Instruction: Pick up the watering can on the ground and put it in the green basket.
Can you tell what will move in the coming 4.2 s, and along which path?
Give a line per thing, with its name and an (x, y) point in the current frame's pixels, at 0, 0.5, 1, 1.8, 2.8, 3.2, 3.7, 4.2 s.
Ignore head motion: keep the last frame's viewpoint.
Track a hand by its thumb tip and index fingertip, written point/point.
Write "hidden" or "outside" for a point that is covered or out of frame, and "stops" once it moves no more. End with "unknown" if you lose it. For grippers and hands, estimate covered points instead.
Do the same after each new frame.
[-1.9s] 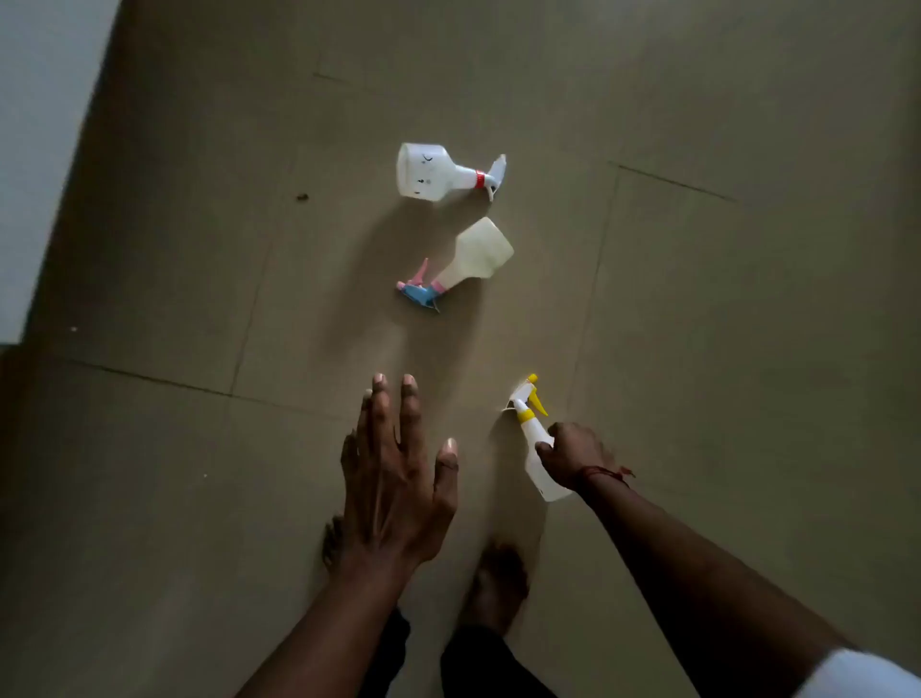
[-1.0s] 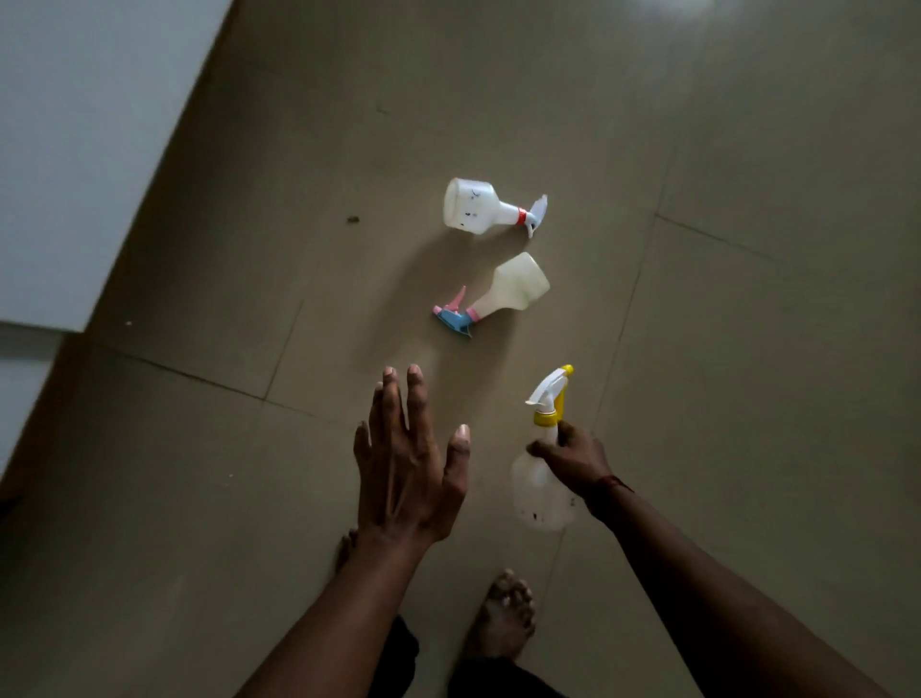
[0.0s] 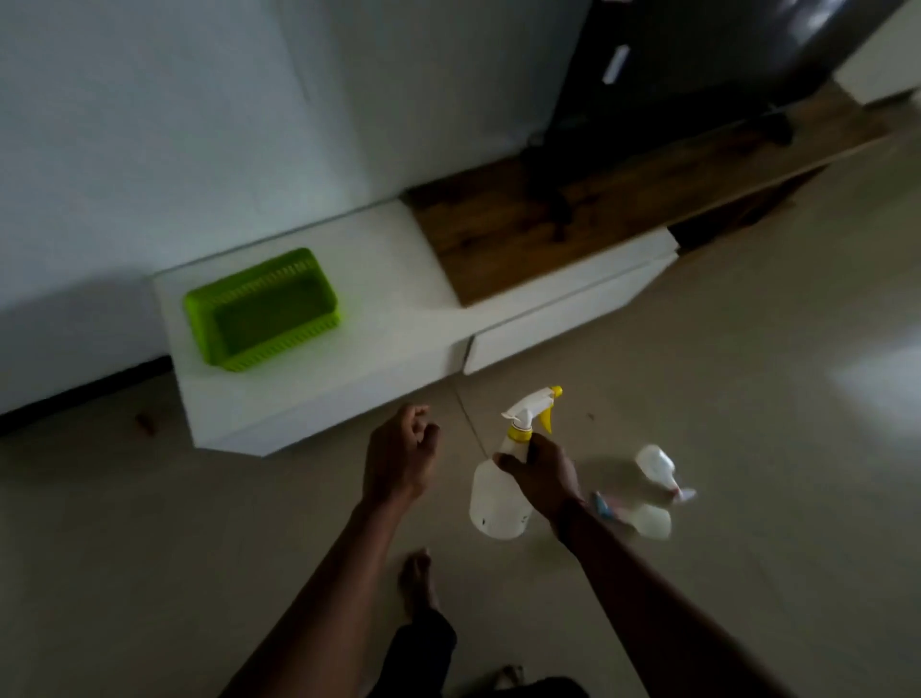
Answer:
spray bottle with yellow trigger: (505, 479) (349, 373) (223, 298) (207, 305) (219, 306) stops
left hand: (435, 425)/(427, 412) (266, 354)/(258, 343) (163, 340)/(154, 335) (154, 352)/(148, 346) (261, 326)/(260, 320) (436, 395)/(434, 386) (613, 482)/(609, 472) (652, 466)/(644, 462)
right hand: (496, 455)/(506, 447) (331, 361)/(346, 341) (211, 295)/(218, 271) (189, 303)/(197, 285) (319, 312)/(329, 299) (470, 410)/(475, 402) (663, 526)/(665, 514) (683, 513)/(681, 506)

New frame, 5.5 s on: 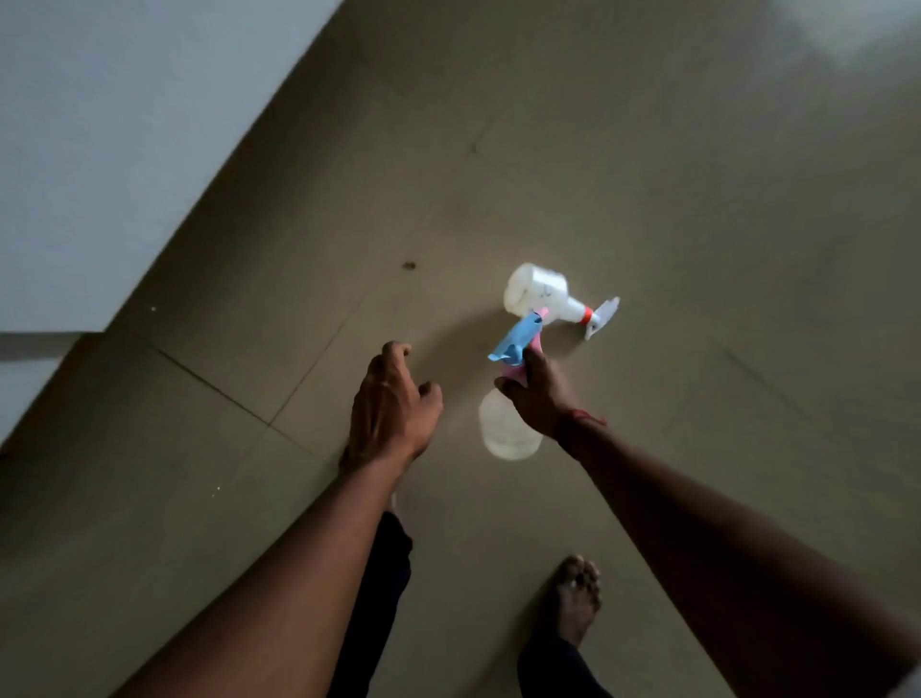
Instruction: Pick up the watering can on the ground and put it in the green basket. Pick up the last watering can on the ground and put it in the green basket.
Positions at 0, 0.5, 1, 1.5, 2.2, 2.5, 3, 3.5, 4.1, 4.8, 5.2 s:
spray bottle with blue and pink head: (511, 407) outside hidden hidden outside outside outside outside stops
right hand: (499, 384)/(508, 356) outside unknown

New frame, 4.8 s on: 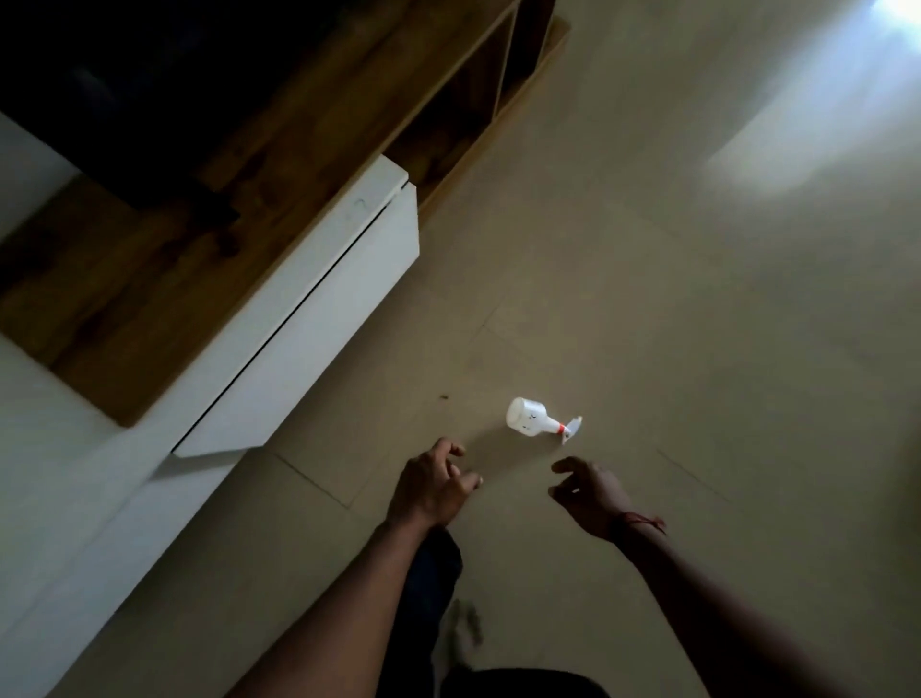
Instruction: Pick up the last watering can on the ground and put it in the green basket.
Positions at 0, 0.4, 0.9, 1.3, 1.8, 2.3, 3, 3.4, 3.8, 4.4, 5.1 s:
white spray bottle with red collar: (535, 419) (535, 419) (535, 419) (546, 401) (486, 355) (211, 580) outside outside outside outside outside
left hand: (481, 474)/(469, 456) (504, 392)/(505, 381) (493, 390)/(495, 383) (490, 390)/(493, 381) (414, 360)/(415, 345) outside outside outside outside outside outside
right hand: (551, 492)/(553, 474) (569, 417)/(566, 430) (553, 409)/(543, 428) (555, 383)/(556, 386) (496, 336)/(502, 329) (191, 557)/(195, 517) outside outside outside outside outside

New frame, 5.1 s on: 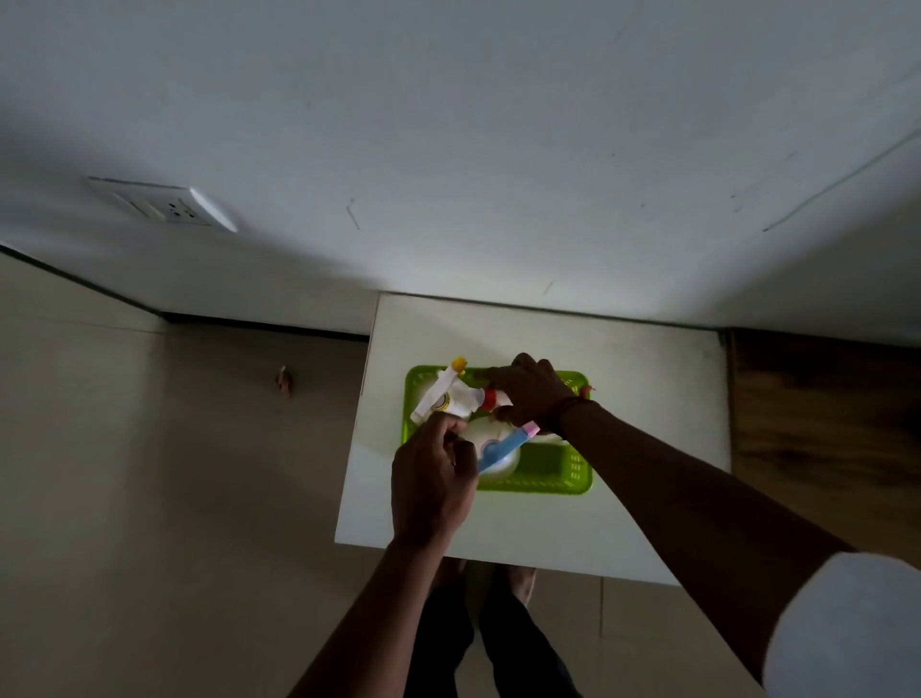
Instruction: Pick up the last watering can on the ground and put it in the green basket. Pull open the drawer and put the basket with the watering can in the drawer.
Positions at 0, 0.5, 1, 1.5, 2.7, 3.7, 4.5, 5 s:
spray bottle with yellow trigger: (439, 397) (439, 397) (503, 376) (500, 373) (500, 411) stops
white spray bottle with red collar: (504, 402) (565, 419) (566, 416) (584, 420) (599, 426) stops
green plastic basket: (498, 430) (498, 430) (498, 430) (498, 430) (498, 430) (527, 422) (561, 456) (561, 456)
white drawer: (811, 551) (811, 551) (811, 551) (811, 551) (811, 551) (811, 551) (811, 551) (859, 584)
left hand: (461, 439)/(466, 430) (484, 419)/(482, 405) (509, 359)/(491, 353) (510, 355)/(485, 352) (627, 536)/(618, 519) (460, 445)/(445, 426) (637, 616)/(614, 592) (795, 691)/(801, 620)
right hand: (494, 414)/(478, 373) (562, 414)/(559, 393) (561, 427)/(553, 395) (593, 439)/(603, 412) (758, 602)/(767, 542) (611, 492)/(613, 465) (809, 650)/(792, 616) (841, 673)/(851, 614)

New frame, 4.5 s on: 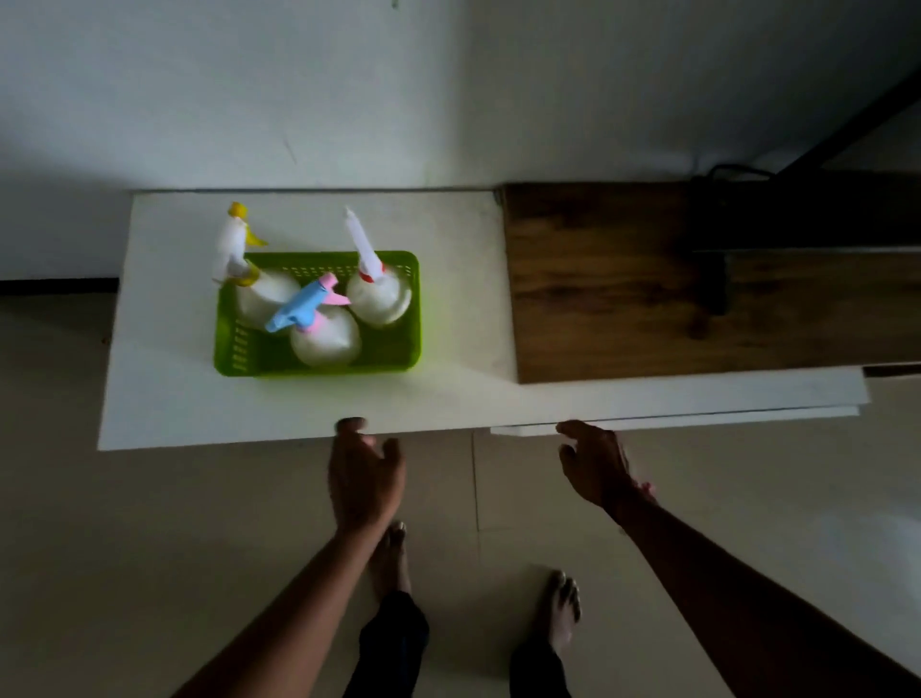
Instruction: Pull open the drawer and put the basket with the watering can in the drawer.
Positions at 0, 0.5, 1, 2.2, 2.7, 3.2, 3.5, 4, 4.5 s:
spray bottle with yellow trigger: (262, 289) (262, 289) (262, 289) (262, 289) (262, 289) (262, 289) (262, 289) (307, 335) (510, 444)
spray bottle with blue and pink head: (321, 330) (321, 330) (321, 330) (321, 330) (321, 330) (321, 330) (321, 330) (375, 378) (564, 495)
white spray bottle with red collar: (377, 289) (377, 289) (377, 289) (377, 289) (377, 289) (377, 289) (377, 289) (422, 327) (623, 444)
green plastic basket: (319, 314) (319, 314) (319, 314) (319, 314) (319, 314) (319, 314) (321, 314) (370, 359) (565, 475)
white drawer: (676, 420) (705, 429) (709, 438) (700, 525) stops
left hand: (389, 442)/(368, 426) (578, 498)/(577, 433) (561, 529)/(557, 447) (578, 682)/(564, 594) (421, 545)/(379, 479) (220, 358)/(184, 336) (220, 345)/(207, 334) (279, 393)/(269, 379) (480, 516)/(475, 502)
right hand: (565, 446)/(557, 425) (615, 473)/(626, 422) (627, 485)/(631, 430) (664, 643)/(655, 569) (591, 532)/(595, 460) (425, 358)/(448, 324) (404, 341)/(422, 329) (471, 387)/(465, 374) (679, 519)/(661, 502)

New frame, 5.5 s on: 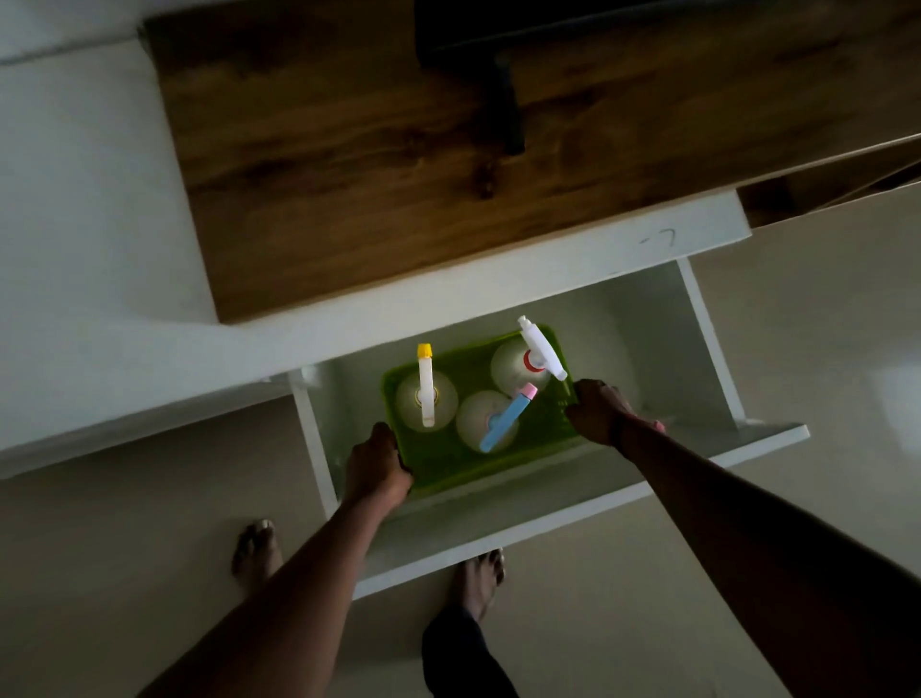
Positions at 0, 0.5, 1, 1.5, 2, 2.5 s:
white drawer: (554, 461) (554, 461) (554, 461) (542, 467) (531, 409) (508, 343)
left hand: (407, 471)/(391, 446) (410, 461)/(396, 445) (453, 529)/(438, 491) (487, 639)/(455, 557) (472, 566)/(422, 474) (424, 472)/(390, 377)
right hand: (570, 408)/(570, 404) (547, 422)/(552, 408) (573, 476)/(565, 447) (580, 581)/(577, 498) (547, 510)/(557, 421) (496, 415)/(526, 338)

